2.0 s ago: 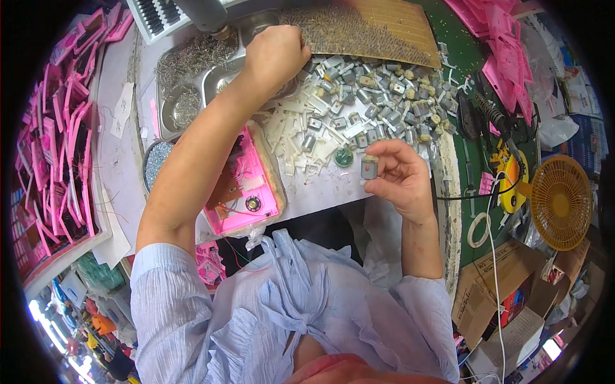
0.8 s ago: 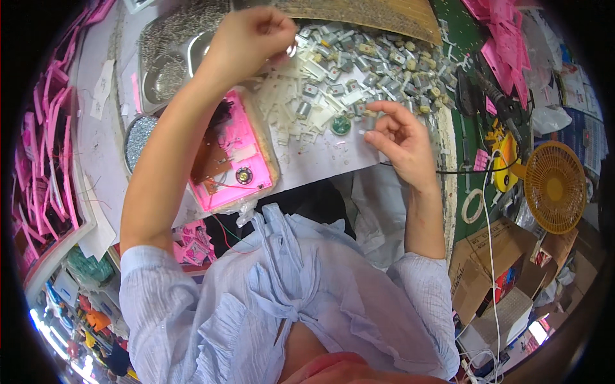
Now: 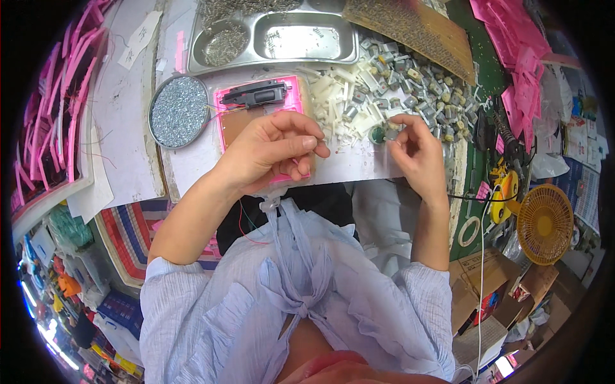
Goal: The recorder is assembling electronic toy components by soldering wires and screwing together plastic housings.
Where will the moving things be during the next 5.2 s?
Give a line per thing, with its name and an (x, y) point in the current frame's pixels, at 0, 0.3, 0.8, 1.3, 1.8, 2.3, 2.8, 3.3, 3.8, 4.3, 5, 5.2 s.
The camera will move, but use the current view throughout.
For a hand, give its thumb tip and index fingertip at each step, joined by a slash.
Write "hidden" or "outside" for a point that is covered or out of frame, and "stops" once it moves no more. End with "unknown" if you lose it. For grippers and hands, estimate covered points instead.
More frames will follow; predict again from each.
small silver motor: (394, 132) (395, 131) (419, 138) (414, 139) (416, 142) (412, 140) (413, 139) (394, 136) (319, 150) (318, 156) (308, 171) (296, 171)
tiny ceramic capacitor: hidden hidden hidden hidden hidden hidden (369, 23) (331, 146) (308, 158) (306, 166) (297, 168) (288, 169)
left hand: (308, 141)/(317, 134) (323, 162)/(329, 150) (339, 15)/(330, 11) (362, 23)/(358, 16) (362, 26)/(353, 22) (359, 26)/(351, 22) (363, 19)/(357, 14) (321, 149)/(324, 140) (304, 167)/(302, 146) (302, 172)/(300, 154) (290, 172)/(288, 162) (285, 175)/(280, 165)
right hand: (391, 144)/(392, 123) (390, 144)/(399, 118) (412, 150)/(426, 127) (405, 152)/(418, 127) (406, 156)/(419, 130) (405, 154)/(416, 128) (405, 152)/(417, 126) (387, 150)/(394, 125) (324, 161)/(314, 131) (317, 170)/(316, 136) (308, 181)/(306, 159) (300, 181)/(297, 164)

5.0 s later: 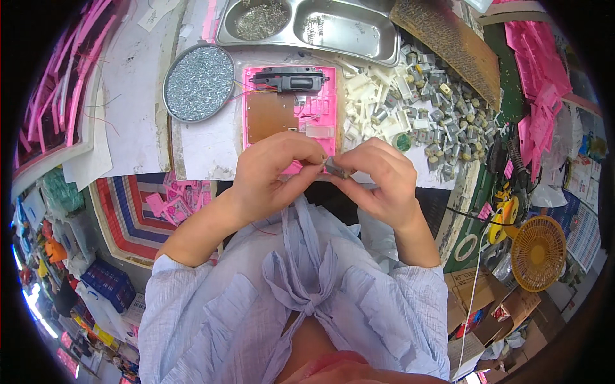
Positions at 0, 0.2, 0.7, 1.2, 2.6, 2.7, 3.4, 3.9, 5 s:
small silver motor: (335, 169) (323, 167) (322, 152) (342, 117) hidden hidden (321, 106) stops
black soldering iron: (518, 174) (518, 174) (518, 174) (518, 174) (518, 174) (518, 174) (518, 174) (518, 174) (521, 197)
thin yellow wire: hidden hidden hidden hidden (264, 110) (265, 110) (314, 103) (304, 102) (303, 107)
left hand: (315, 167)/(317, 156) (310, 169)/(307, 158) (284, 139)/(280, 130) (303, 141)/(305, 132) (259, 121)/(253, 105) (257, 122)/(251, 104) (310, 104)/(315, 96) (304, 102)/(309, 92) (304, 107)/(302, 104)
right hand: (331, 179)/(338, 157) (324, 177)/(327, 161) (327, 165)/(327, 149) (347, 126)/(351, 107) (286, 104)/(283, 93) (288, 104)/(284, 93) (325, 106)/(332, 97) (498, 203)/(497, 197) (512, 241)/(514, 233)

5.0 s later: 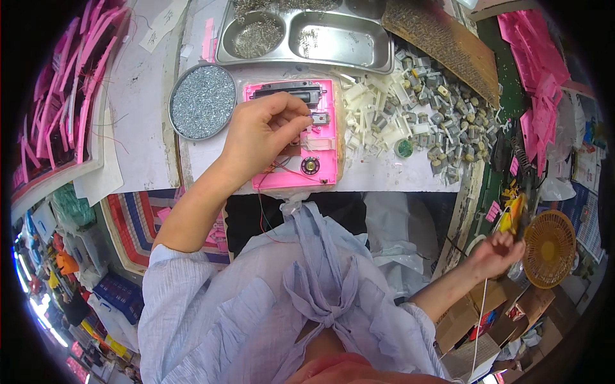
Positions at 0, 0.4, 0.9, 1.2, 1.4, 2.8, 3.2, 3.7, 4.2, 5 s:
black soldering iron: (527, 197) (385, 123) (351, 99) (386, 117) (389, 165) (381, 178) (384, 174) (384, 173) (375, 168) (391, 167)
left hand: (308, 120)/(305, 118) (316, 127)/(314, 121) (312, 129)/(310, 122) (317, 125)/(315, 120) (316, 131)/(313, 123) (313, 131)/(313, 123) (313, 131)/(312, 124) (313, 127)/(313, 119) (317, 123)/(318, 114) (318, 125)/(317, 118)
right hand: (519, 241)/(521, 234) (373, 156)/(390, 126) (326, 122)/(341, 93) (364, 137)/(387, 120) (381, 174)/(393, 160) (373, 183)/(378, 175) (376, 180)/(382, 170) (374, 176)/(380, 168) (366, 170)/(372, 162) (381, 169)/(389, 161)

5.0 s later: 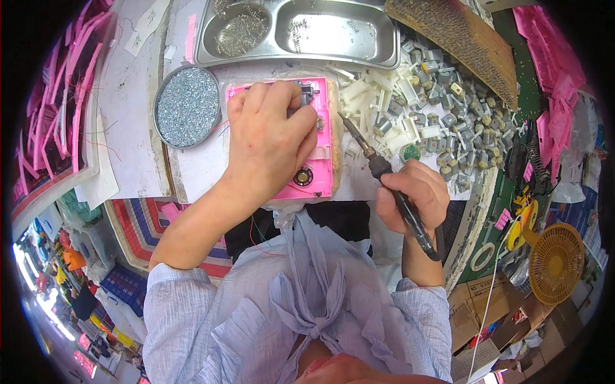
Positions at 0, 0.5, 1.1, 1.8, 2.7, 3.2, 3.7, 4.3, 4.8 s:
black soldering iron: (389, 182) (393, 181) (392, 158) (320, 84) (304, 116) (363, 150) (346, 168) (343, 165) (351, 167)
thin blue wire: hidden hidden (244, 117) (286, 115) (281, 116) (285, 114) stops
left hand: (309, 129)/(306, 122) (310, 133)/(306, 119) (238, 121)/(232, 118) (282, 118)/(279, 116) (276, 123)/(269, 119) (279, 119)/(270, 119) stops
right hand: (379, 181)/(388, 173) (386, 182)/(394, 175) (381, 167)/(395, 150) (295, 117)/(293, 71) (303, 145)/(286, 115) (349, 155)/(360, 136) (337, 171)/(339, 155) (331, 165)/(331, 151) (341, 169)/(342, 155)

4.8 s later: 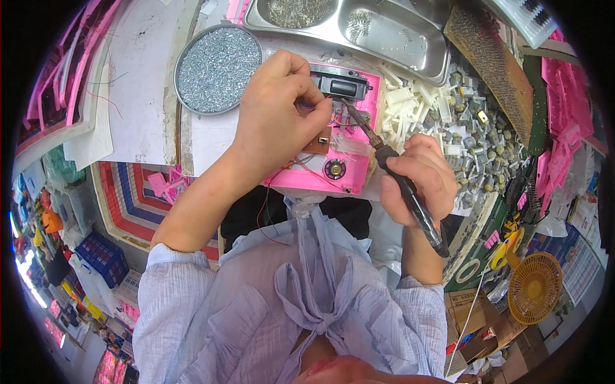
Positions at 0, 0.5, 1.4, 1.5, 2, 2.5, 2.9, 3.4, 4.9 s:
black soldering iron: (395, 170) (400, 172) (351, 99) (346, 99) (408, 117) (389, 174) (385, 170) (387, 171) (382, 165)
left hand: (323, 104)/(313, 100) (322, 105)/(311, 103) (321, 117)/(317, 105) (322, 117)/(318, 105) (318, 114)/(310, 108) (316, 109)/(307, 104) (314, 107)/(305, 103) (315, 107)/(304, 103) (315, 100)/(307, 99)
right hand: (382, 169)/(393, 157) (386, 169)/(400, 157) (344, 121)/(329, 85) (341, 120)/(324, 86) (373, 127)/(390, 104) (374, 171)/(379, 158) (366, 167)/(372, 153) (369, 169)/(376, 157) (365, 162)/(370, 146)

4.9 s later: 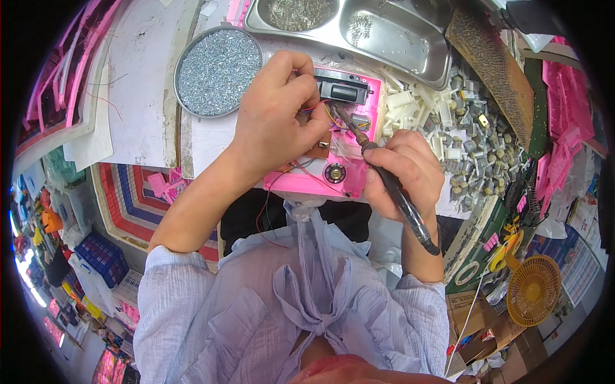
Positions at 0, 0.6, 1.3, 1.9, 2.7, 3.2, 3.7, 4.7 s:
black soldering iron: (382, 170) (386, 174) (411, 180) (410, 158) (425, 210) (401, 208) stops
thin red wire: (316, 107) (316, 107) (319, 103) (304, 92) stops
left hand: (315, 104)/(308, 103) (315, 104)/(307, 102) (316, 109)/(309, 97) (333, 142)/(333, 137) (325, 160)/(331, 153) stops
right hand: (366, 167)/(370, 151) (370, 168)/(375, 155) (399, 177)/(409, 164) (377, 162)/(394, 136) (414, 213)/(417, 199) (384, 210)/(383, 193) stops

